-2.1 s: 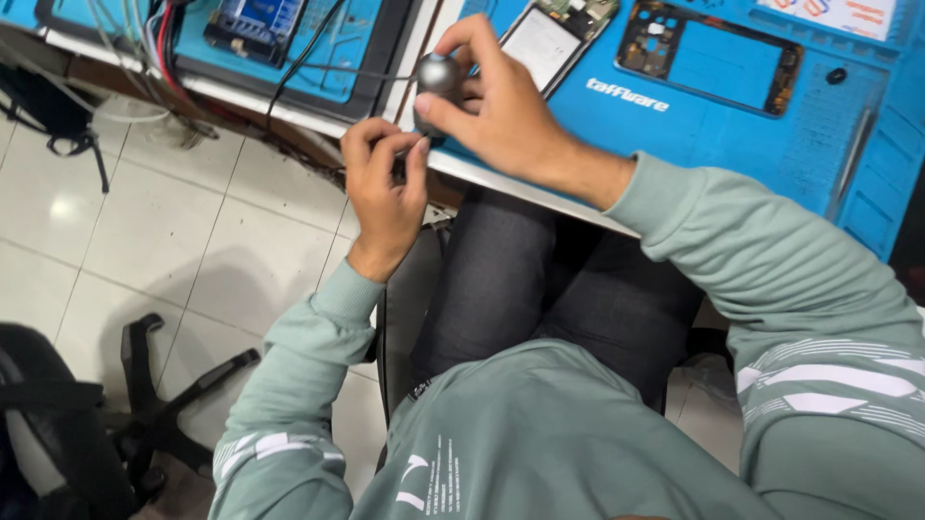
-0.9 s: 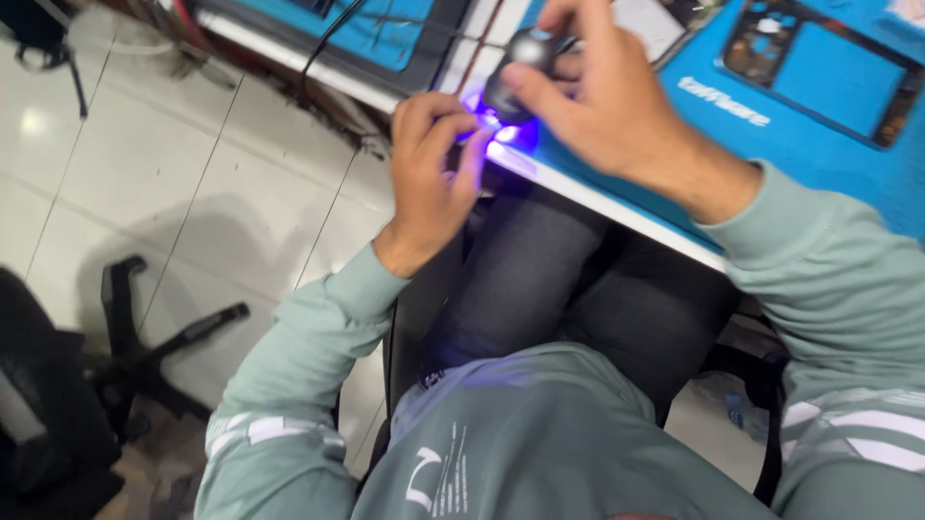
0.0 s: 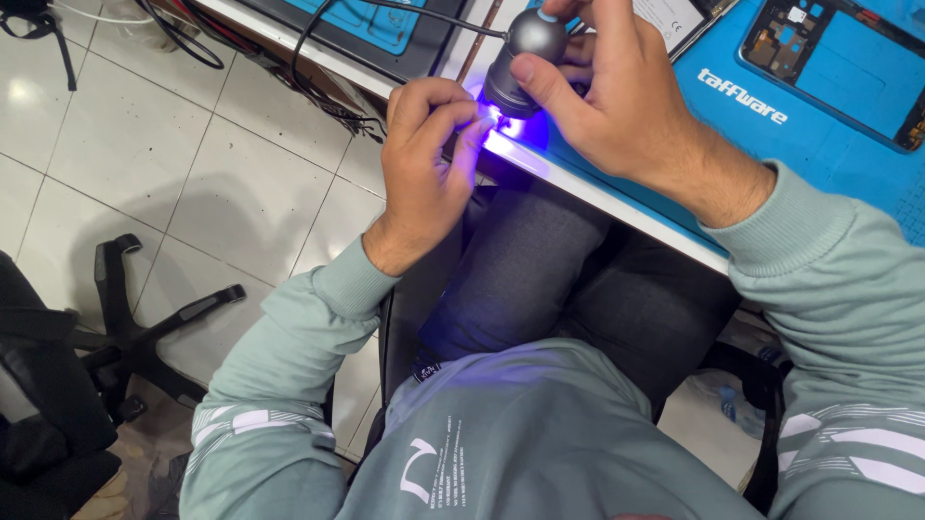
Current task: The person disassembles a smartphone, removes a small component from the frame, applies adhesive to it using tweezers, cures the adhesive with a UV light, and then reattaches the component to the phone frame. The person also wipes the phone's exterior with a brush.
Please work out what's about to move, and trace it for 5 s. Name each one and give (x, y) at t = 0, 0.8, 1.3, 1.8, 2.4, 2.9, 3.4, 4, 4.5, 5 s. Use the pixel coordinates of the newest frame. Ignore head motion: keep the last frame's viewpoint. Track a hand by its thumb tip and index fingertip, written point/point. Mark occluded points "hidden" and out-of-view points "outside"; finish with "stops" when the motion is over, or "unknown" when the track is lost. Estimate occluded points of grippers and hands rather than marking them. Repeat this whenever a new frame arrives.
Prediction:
right hand: (530, 71)/(560, 13) (533, 73)/(563, 15) (527, 83)/(558, 25) (517, 90)/(551, 27) (517, 94)/(550, 38) (516, 86)/(556, 30) (524, 81)/(564, 32) (514, 95)/(561, 37) (518, 92)/(560, 38) (512, 103)/(562, 49)

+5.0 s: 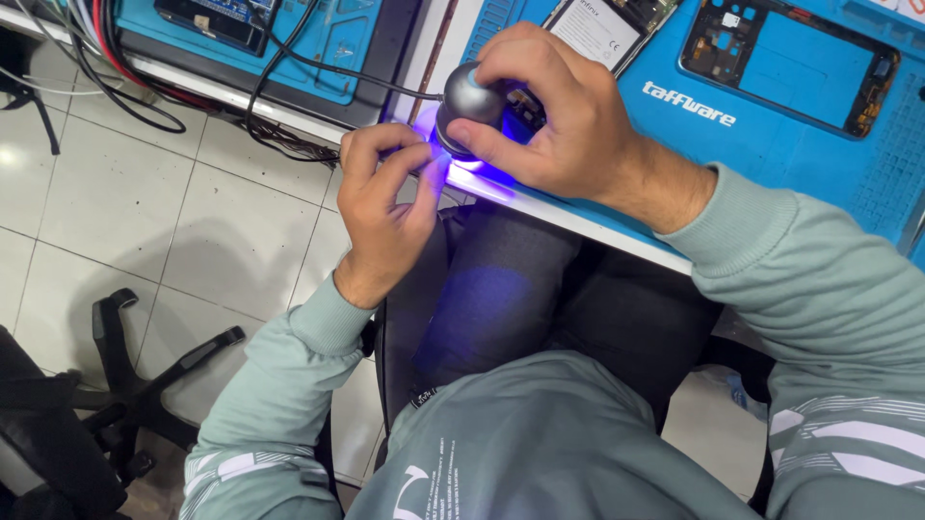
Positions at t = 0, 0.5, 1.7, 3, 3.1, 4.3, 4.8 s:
grey UV curing lamp: (468, 108) (470, 104) (470, 104) (466, 105) (469, 102) (458, 108) outside
left hand: (440, 161)/(431, 151) (443, 162)/(429, 153) (441, 162)/(429, 151) (440, 164)/(425, 154) (439, 164)/(426, 155) (439, 169)/(425, 158) (430, 169)/(419, 171)

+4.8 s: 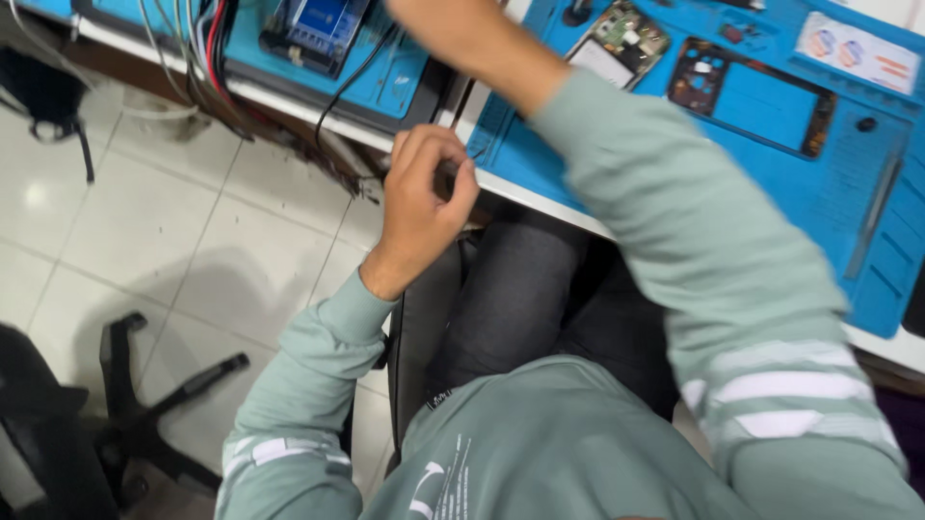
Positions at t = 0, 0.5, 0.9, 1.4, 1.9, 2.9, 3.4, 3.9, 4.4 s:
grey UV curing lamp: (399, 15) outside stops
tiny thin phone component: (477, 155) (475, 146) (646, 190) (692, 190) (693, 188) (693, 188) (693, 188) (693, 188) hidden
metal tweezers: (874, 214) (874, 214) (874, 214) (921, 177) (874, 221) (874, 221) outside (824, 294) outside
white tissue: hidden hidden hidden hidden hidden (794, 381) (756, 295) (828, 270) (757, 182)
left hand: (466, 162)/(459, 162) (478, 158)/(472, 158) (652, 199)/(656, 188) (711, 197)/(712, 188) (728, 182)/(730, 178) (759, 333)/(818, 316) (704, 249)/(737, 231) (783, 272)/(796, 224) (709, 179)/(713, 160)

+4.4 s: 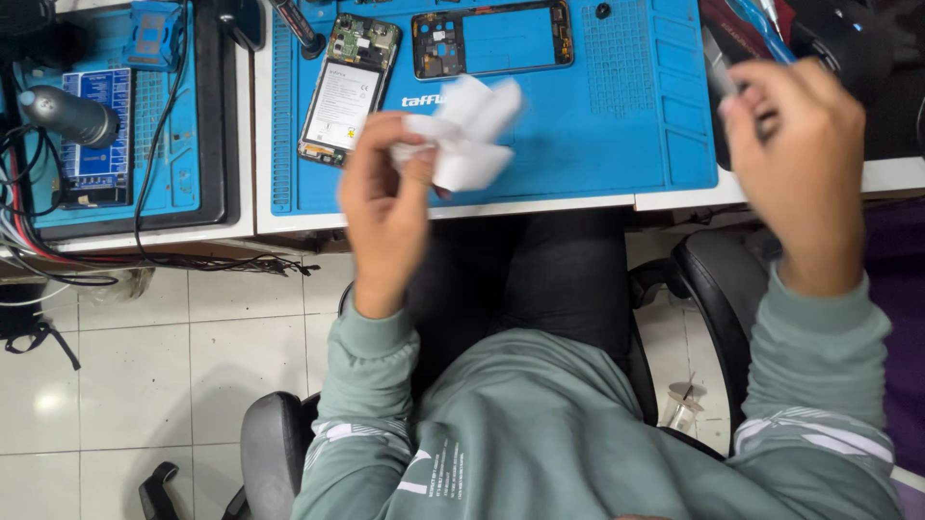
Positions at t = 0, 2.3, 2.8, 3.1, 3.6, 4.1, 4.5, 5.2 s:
metal tweezers: (723, 75) (711, 32) stops
hollow black phone frame: (493, 39) (507, 59) (516, 106) (511, 105) (513, 109) (517, 113) (516, 114) (511, 107)
left hand: (427, 152)/(416, 137) (444, 107)/(445, 6) (455, 142)/(453, 38) (456, 143)/(454, 45) (455, 87)/(457, 50) (462, 73)/(458, 69) (465, 76)/(461, 67) (267, 42)/(233, 26)
right hand: (737, 108)/(736, 89) (532, 77)/(538, 68) (488, 70)/(494, 61) (484, 64)/(484, 50) (482, 64)/(484, 57) (486, 66)/(499, 61) (484, 71)/(505, 67) (605, 40)/(643, 11)

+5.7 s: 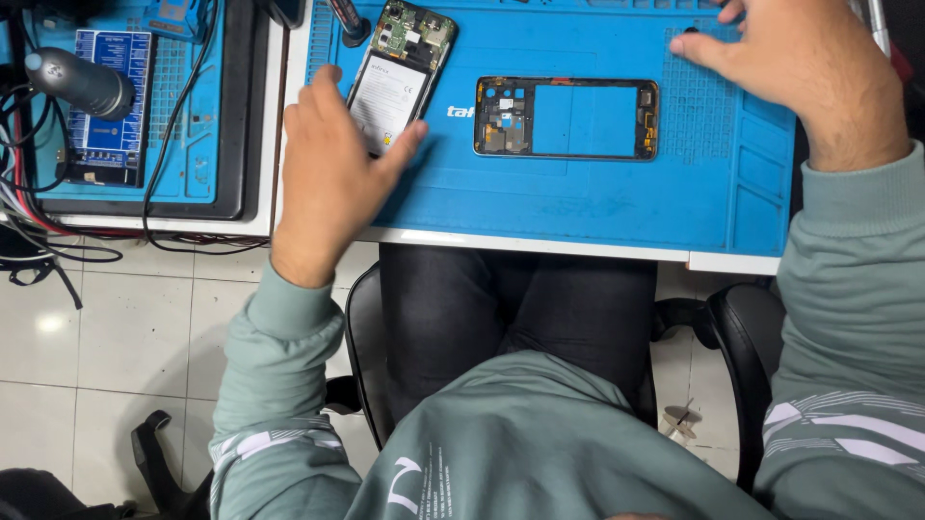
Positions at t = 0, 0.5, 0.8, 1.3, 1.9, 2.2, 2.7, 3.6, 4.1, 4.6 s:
hollow black phone frame: (567, 118) (562, 99) (548, 72) (558, 55) stops
opened smartphone body with battery: (396, 87) (391, 95) (381, 115) (499, 114) (585, 176) (583, 176) (592, 179) (608, 185) (604, 182) (599, 186)
blue toothbrush: (861, 94) (861, 94) (861, 94) (861, 94) (861, 94) (846, 73) (795, 181) (736, 239) (766, 177) (786, 168)
left hand: (416, 130)/(327, 66) (405, 140)/(352, 86) (367, 134)/(362, 105) (493, 142)/(519, 66) (596, 220)/(608, 105) (593, 213)/(605, 103) (590, 220)/(608, 108) (593, 235)/(613, 118) stops
right hand: (679, 55)/(726, 18) (591, 155)/(597, 46) (577, 123)/(591, 23) (813, 80)/(836, 72) (883, 152)/(889, 126) (874, 105)/(884, 75) (804, 178)/(788, 162) (747, 241)/(705, 196) (747, 221)/(703, 187) (762, 208)/(733, 178)

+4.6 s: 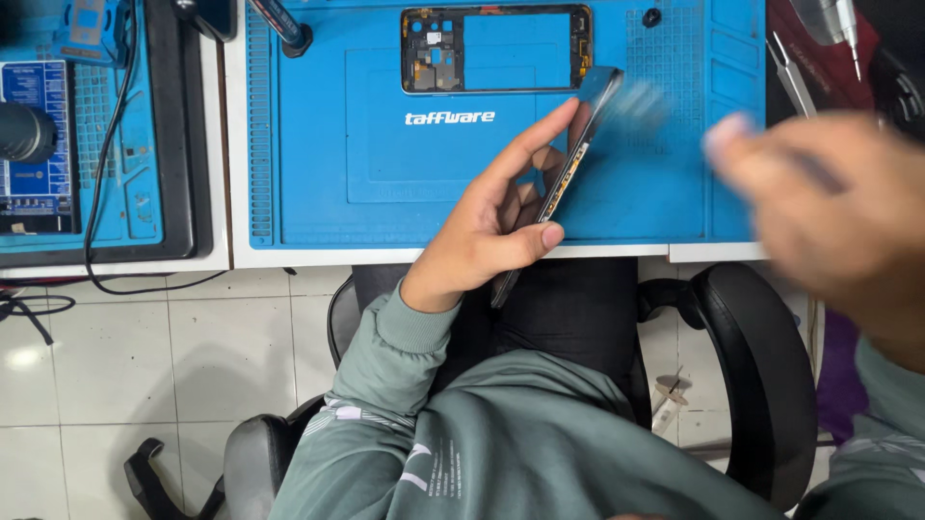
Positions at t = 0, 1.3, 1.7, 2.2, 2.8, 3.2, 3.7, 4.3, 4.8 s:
metal tweezers: (793, 79) (793, 79) (793, 79) (793, 79) (793, 79) (838, 95) (896, 116) (579, 270) (602, 319)
opened smartphone body with battery: (561, 182) (563, 174) (556, 173) (585, 178) (526, 167) (498, 190) stops
blue toothbrush: (759, 149) (719, 162) (696, 184) (836, 146) outside outside stops
black adhesive syringe: (279, 20) (279, 20) (279, 20) (279, 20) (279, 20) (279, 20) (217, 0) (526, 181) (626, 272)
left hand: (555, 240)/(566, 113) (553, 246)/(573, 111) (551, 242)/(570, 110) (564, 243)/(582, 105) (496, 216)/(552, 136) (322, 42)/outside outside (533, 166)/(553, 110) (618, 273)/(642, 214)
right hand: (736, 196)/(701, 168) (721, 199)/(695, 177) (705, 203)/(678, 190) (736, 171)/(724, 161) (829, 56)/(848, 46) (894, 51)/(865, 46) (916, 64)/outside (563, 324)/(572, 327) (585, 325)/(588, 322)

